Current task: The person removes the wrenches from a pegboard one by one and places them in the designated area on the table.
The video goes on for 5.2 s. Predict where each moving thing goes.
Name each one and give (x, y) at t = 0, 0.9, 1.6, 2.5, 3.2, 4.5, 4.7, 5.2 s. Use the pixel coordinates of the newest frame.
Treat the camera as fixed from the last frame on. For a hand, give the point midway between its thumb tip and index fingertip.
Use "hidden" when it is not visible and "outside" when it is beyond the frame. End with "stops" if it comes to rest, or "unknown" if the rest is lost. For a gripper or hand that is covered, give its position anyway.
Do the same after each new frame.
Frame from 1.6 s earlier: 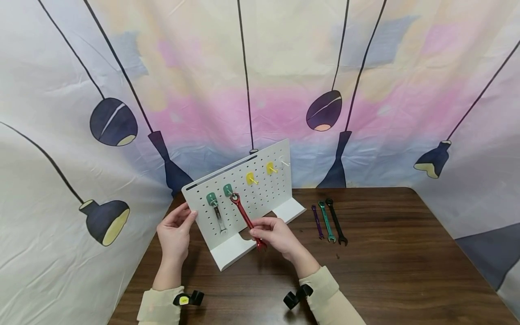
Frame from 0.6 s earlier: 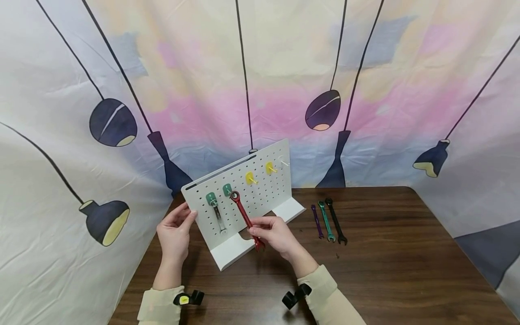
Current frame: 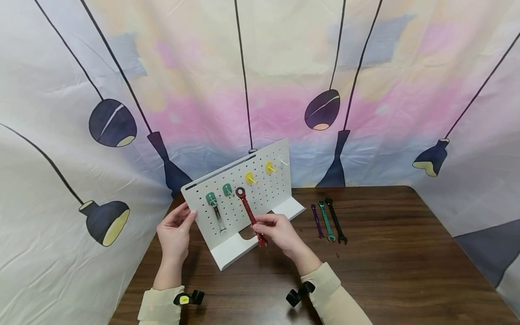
red wrench: (251, 216) (309, 213) (339, 215) (346, 217) stops
right hand: (246, 224) (304, 218) (334, 220) (341, 220) stops

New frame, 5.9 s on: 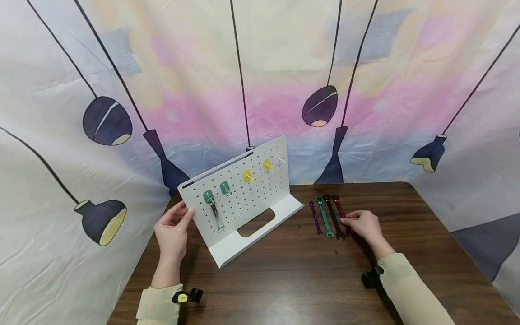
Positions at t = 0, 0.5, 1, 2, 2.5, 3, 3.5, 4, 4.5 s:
silver wrench: (216, 214) (216, 214) (216, 214) (216, 214) (216, 214) (214, 217) (219, 223) (226, 226) (227, 225)
right hand: (339, 220) (339, 220) (337, 208) (241, 216) (216, 217) (207, 224) (211, 231) (220, 235) (223, 234)

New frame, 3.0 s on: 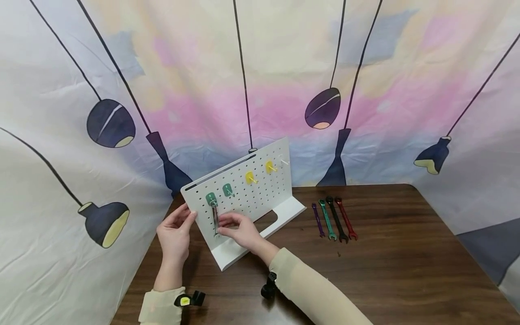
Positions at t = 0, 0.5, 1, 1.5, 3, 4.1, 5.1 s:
silver wrench: (216, 219) (221, 225) (228, 228) (230, 227) (233, 224) (308, 214) (358, 210)
right hand: (210, 226) (213, 233) (222, 237) (226, 236) (228, 233) (303, 223) (354, 217)

